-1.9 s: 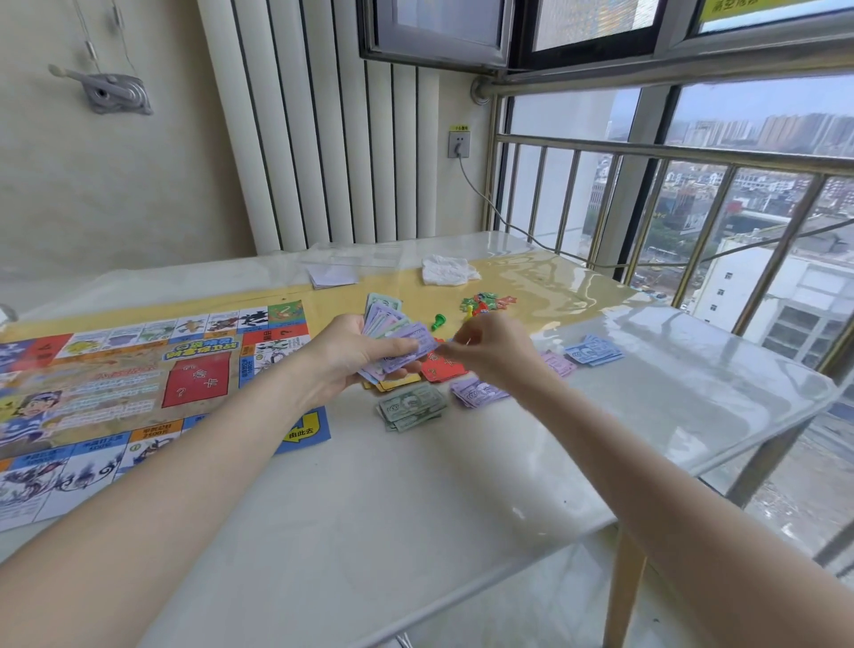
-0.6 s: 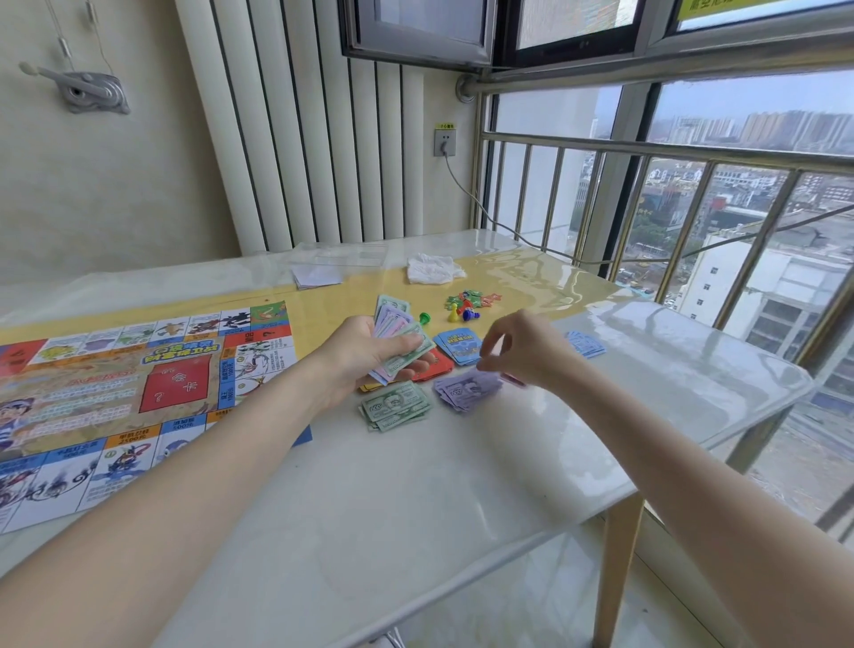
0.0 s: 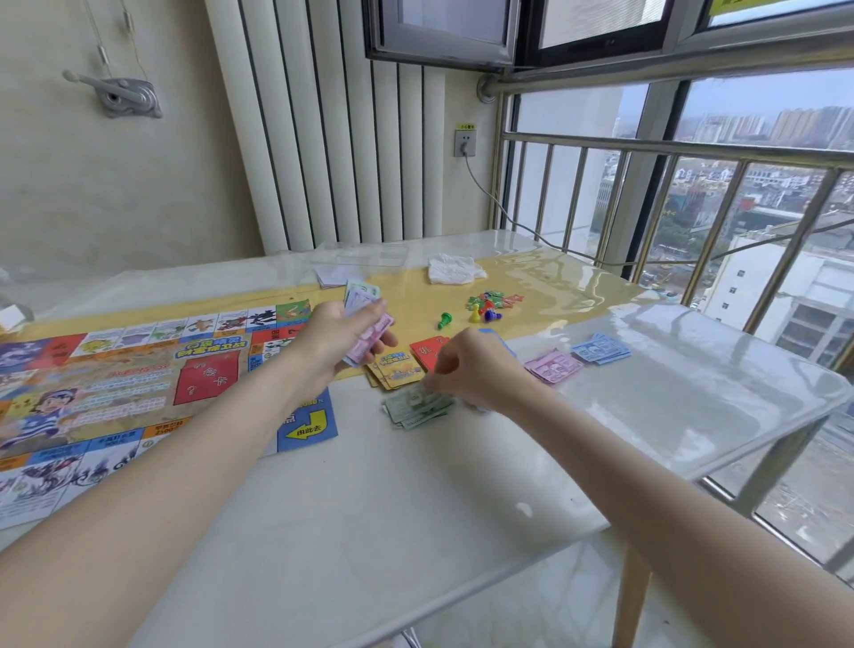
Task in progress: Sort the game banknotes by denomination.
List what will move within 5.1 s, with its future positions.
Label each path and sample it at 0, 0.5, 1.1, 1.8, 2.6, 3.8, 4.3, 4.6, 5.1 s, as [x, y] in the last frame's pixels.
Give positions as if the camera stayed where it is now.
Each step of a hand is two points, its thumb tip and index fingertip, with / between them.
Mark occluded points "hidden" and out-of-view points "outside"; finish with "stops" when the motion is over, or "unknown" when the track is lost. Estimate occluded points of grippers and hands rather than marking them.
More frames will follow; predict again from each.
bunch of mixed game banknotes: [366, 321] [418, 345] [474, 328] [496, 329] [496, 327] [418, 318] [385, 325] [410, 331] [442, 322]
pink game banknote: [370, 338] [417, 358] [530, 336] [557, 366] [557, 366] hidden hidden hidden hidden
blue game banknote: hidden hidden [487, 334] [514, 340] [601, 349] [607, 345] [607, 345] hidden hidden
green game banknote: hidden hidden hidden hidden [507, 334] [459, 336] [415, 400] [418, 401] hidden
blue game banknote: hidden hidden hidden hidden hidden hidden [390, 345] [411, 343] [540, 317]
left hand: [387, 298]/[391, 324] [426, 294]/[456, 352] [482, 333]/[498, 331] [510, 342]/[511, 333] [509, 344]/[512, 332] [444, 317]/[439, 317] [415, 328]/[407, 331] [424, 314]/[431, 340] [448, 322]/[468, 331]
right hand: [432, 383]/[444, 394] [431, 343]/[438, 340] [559, 334]/[552, 320] [526, 333]/[531, 341] [611, 346]/[616, 340] [473, 334]/[477, 346] [430, 372]/[455, 375] [424, 342]/[441, 360] [557, 316]/[565, 306]

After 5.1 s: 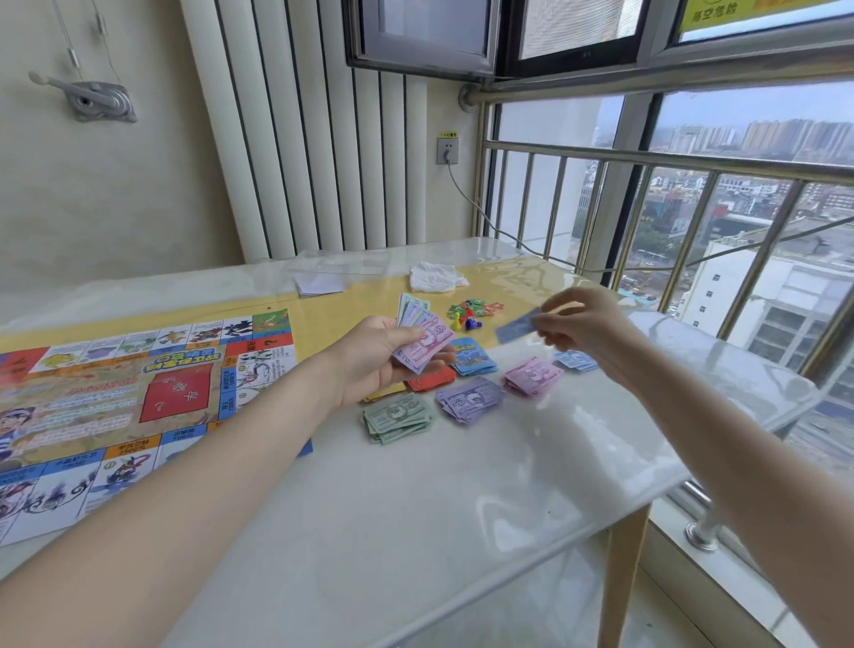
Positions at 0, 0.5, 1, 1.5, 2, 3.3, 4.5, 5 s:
bunch of mixed game banknotes: [420, 333] [485, 329] [458, 325] [452, 340] [425, 335] [448, 331] [410, 328] [415, 340]
blue game banknote: [519, 326] [573, 357] hidden hidden hidden hidden hidden hidden
pink game banknote: [424, 342] [491, 344] [524, 370] [533, 377] hidden hidden hidden hidden
purple game banknote: hidden hidden [465, 337] [458, 353] [469, 359] [471, 396] hidden hidden
blue game banknote: hidden hidden hidden hidden [430, 351] [487, 334] [591, 351] [591, 351]
green game banknote: hidden hidden hidden hidden hidden hidden [413, 343] [425, 360]
left hand: [426, 333]/[447, 342] [491, 333]/[494, 335] [471, 330]/[479, 333] [468, 342]/[480, 346] [430, 342]/[442, 342] [463, 342]/[473, 338] [423, 329]/[433, 331] [440, 347]/[440, 350]
right hand: [536, 325]/[543, 315] [590, 352]/[599, 339] [531, 360]/[530, 355] [473, 342]/[485, 353] [490, 361]/[494, 363] [508, 337]/[494, 328] [470, 370]/[470, 354] [434, 342]/[448, 358]

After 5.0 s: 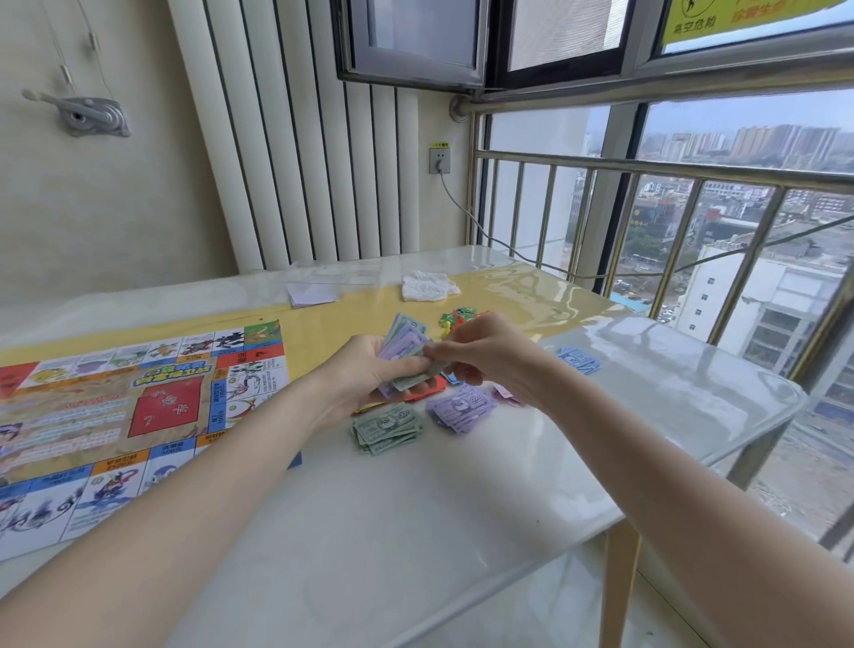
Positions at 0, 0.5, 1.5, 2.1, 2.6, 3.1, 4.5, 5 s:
bunch of mixed game banknotes: [403, 350] [349, 364] [400, 362] [459, 332] [463, 339] [454, 337] [427, 337] [429, 341]
green game banknote: [414, 370] [387, 424] [387, 428] hidden hidden hidden hidden hidden
purple game banknote: hidden [348, 375] [457, 408] [463, 407] hidden hidden hidden hidden
pink game banknote: hidden hidden [403, 375] [482, 353] [477, 360] [523, 384] [525, 393] hidden
blue game banknote: hidden hidden hidden hidden hidden [464, 352] [457, 358] [440, 358]
left hand: [429, 356]/[429, 359] [365, 350]/[377, 374] [407, 360]/[423, 375] [466, 344]/[476, 337] [480, 357]/[479, 342] [462, 345]/[463, 336] [439, 336]/[444, 349] [450, 350]/[449, 346]
right hand: [423, 352]/[436, 367] [396, 407]/[424, 404] [473, 397]/[472, 390] [505, 349]/[500, 346] [496, 345]/[505, 357] [523, 383]/[534, 371] [466, 367]/[466, 350] [457, 338]/[462, 347]

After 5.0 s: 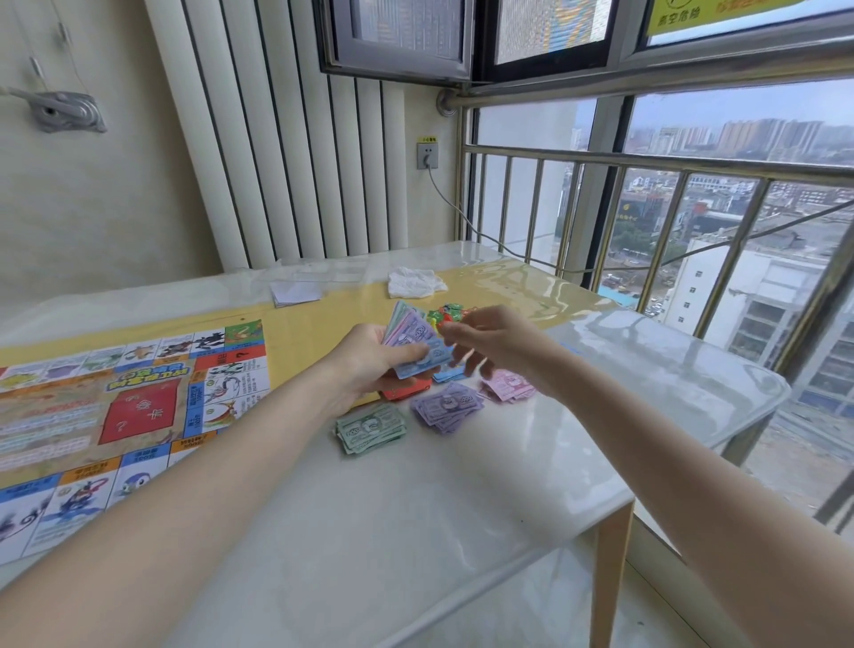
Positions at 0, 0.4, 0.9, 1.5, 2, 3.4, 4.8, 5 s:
bunch of mixed game banknotes: [412, 339] [420, 328] [458, 340] [459, 336] [408, 350] [440, 337] [436, 342] [431, 337]
blue game banknote: [423, 357] [442, 351] [550, 350] [557, 352] [565, 354] hidden hidden hidden
purple game banknote: hidden hidden [465, 360] [466, 354] [447, 404] [447, 404] hidden hidden
pink game banknote: hidden hidden hidden hidden [408, 358] [514, 380] hidden hidden
pink game banknote: hidden hidden hidden hidden hidden [441, 327] [513, 381] [516, 382]
left hand: [433, 347]/[433, 344] [427, 323]/[437, 340] [469, 350]/[474, 349] [476, 336]/[474, 343] [416, 351]/[432, 363] [451, 336]/[457, 340] [450, 344]/[458, 348] [449, 336]/[455, 342]
right hand: [441, 335]/[447, 345] [452, 350]/[457, 338] [560, 339]/[560, 331] [479, 349]/[476, 333] [445, 358]/[455, 356] [470, 340]/[470, 336] [494, 356]/[508, 353] [453, 340]/[464, 352]

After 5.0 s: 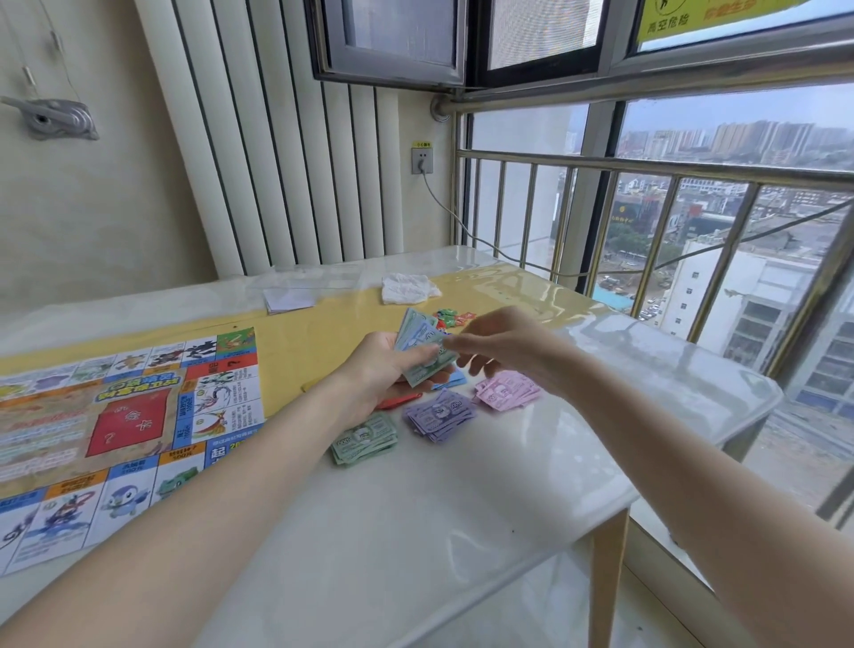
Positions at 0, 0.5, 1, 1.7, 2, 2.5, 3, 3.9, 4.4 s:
bunch of mixed game banknotes: [422, 345] [349, 354] [361, 367] [458, 363] [459, 357] [373, 348] [337, 368] [421, 347] [445, 339]
green game banknote: [430, 361] [360, 440] [361, 436] hidden hidden hidden hidden hidden hidden
blue game banknote: hidden [347, 370] [361, 391] [546, 364] [547, 364] [551, 363] hidden hidden hidden
green game banknote: hidden hidden [356, 356] [459, 367] [466, 368] [402, 387] [367, 430] hidden hidden
blue game banknote: hidden hidden hidden hidden hidden [375, 358] [339, 380] [441, 364] [533, 339]
left hand: [440, 344]/[446, 350] [363, 354]/[375, 363] [381, 366]/[382, 375] [456, 364]/[478, 372] [466, 363]/[475, 358] [381, 351]/[397, 352] [355, 377]/[361, 369] [444, 348]/[439, 350] [462, 334]/[466, 342]
right hand: [444, 347]/[456, 360] [387, 423]/[406, 426] [388, 382]/[391, 388] [567, 361]/[564, 348] [482, 339]/[485, 338] [419, 381]/[412, 368] [383, 368]/[390, 369] [453, 351]/[456, 350] [542, 329]/[546, 336]

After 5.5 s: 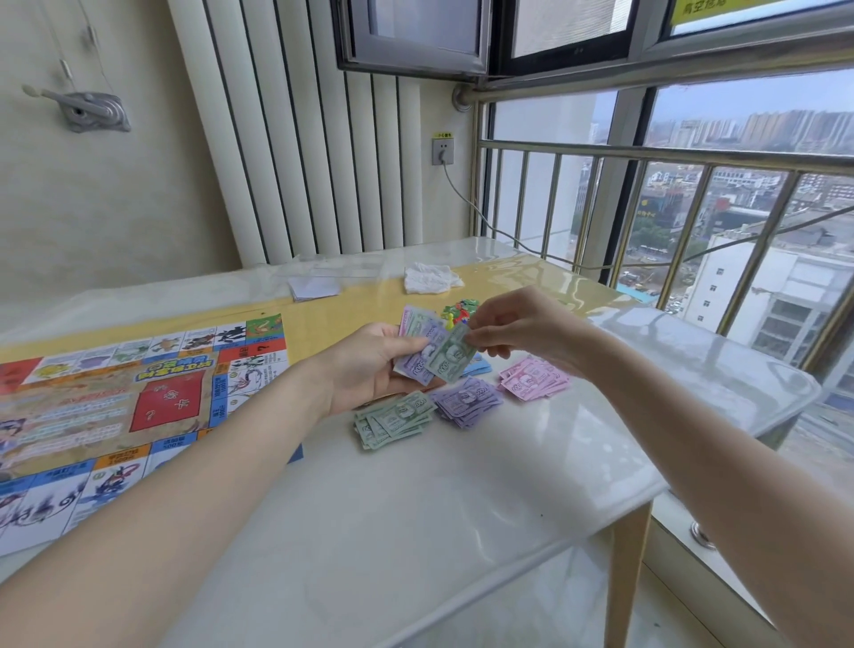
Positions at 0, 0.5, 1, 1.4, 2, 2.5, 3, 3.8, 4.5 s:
bunch of mixed game banknotes: [420, 342] [413, 334] [399, 336] [346, 344] [339, 378] [327, 361] [369, 351] [319, 338] [397, 333]
green game banknote: [452, 353] [439, 360] [472, 402] [398, 402] hidden hidden hidden hidden hidden
purple game banknote: [420, 355] [418, 352] [455, 397] hidden hidden hidden hidden hidden hidden
green game banknote: hidden hidden [400, 339] [347, 346] [339, 377] [327, 363] [379, 361] [369, 393] [384, 422]
left hand: [430, 342]/[450, 350] [430, 343]/[440, 342] [416, 340]/[427, 343] [358, 353]/[365, 358] [339, 397]/[345, 399] [347, 374]/[350, 380] [375, 356]/[395, 361] [326, 331]/[342, 335] [413, 337]/[415, 332]
right hand: [468, 344]/[468, 343] [460, 353]/[459, 354] [491, 393]/[488, 376] [410, 386]/[410, 368] [397, 431]/[375, 400] [372, 400]/[372, 375] [396, 358]/[403, 358] [383, 376]/[404, 397] [427, 340]/[436, 351]

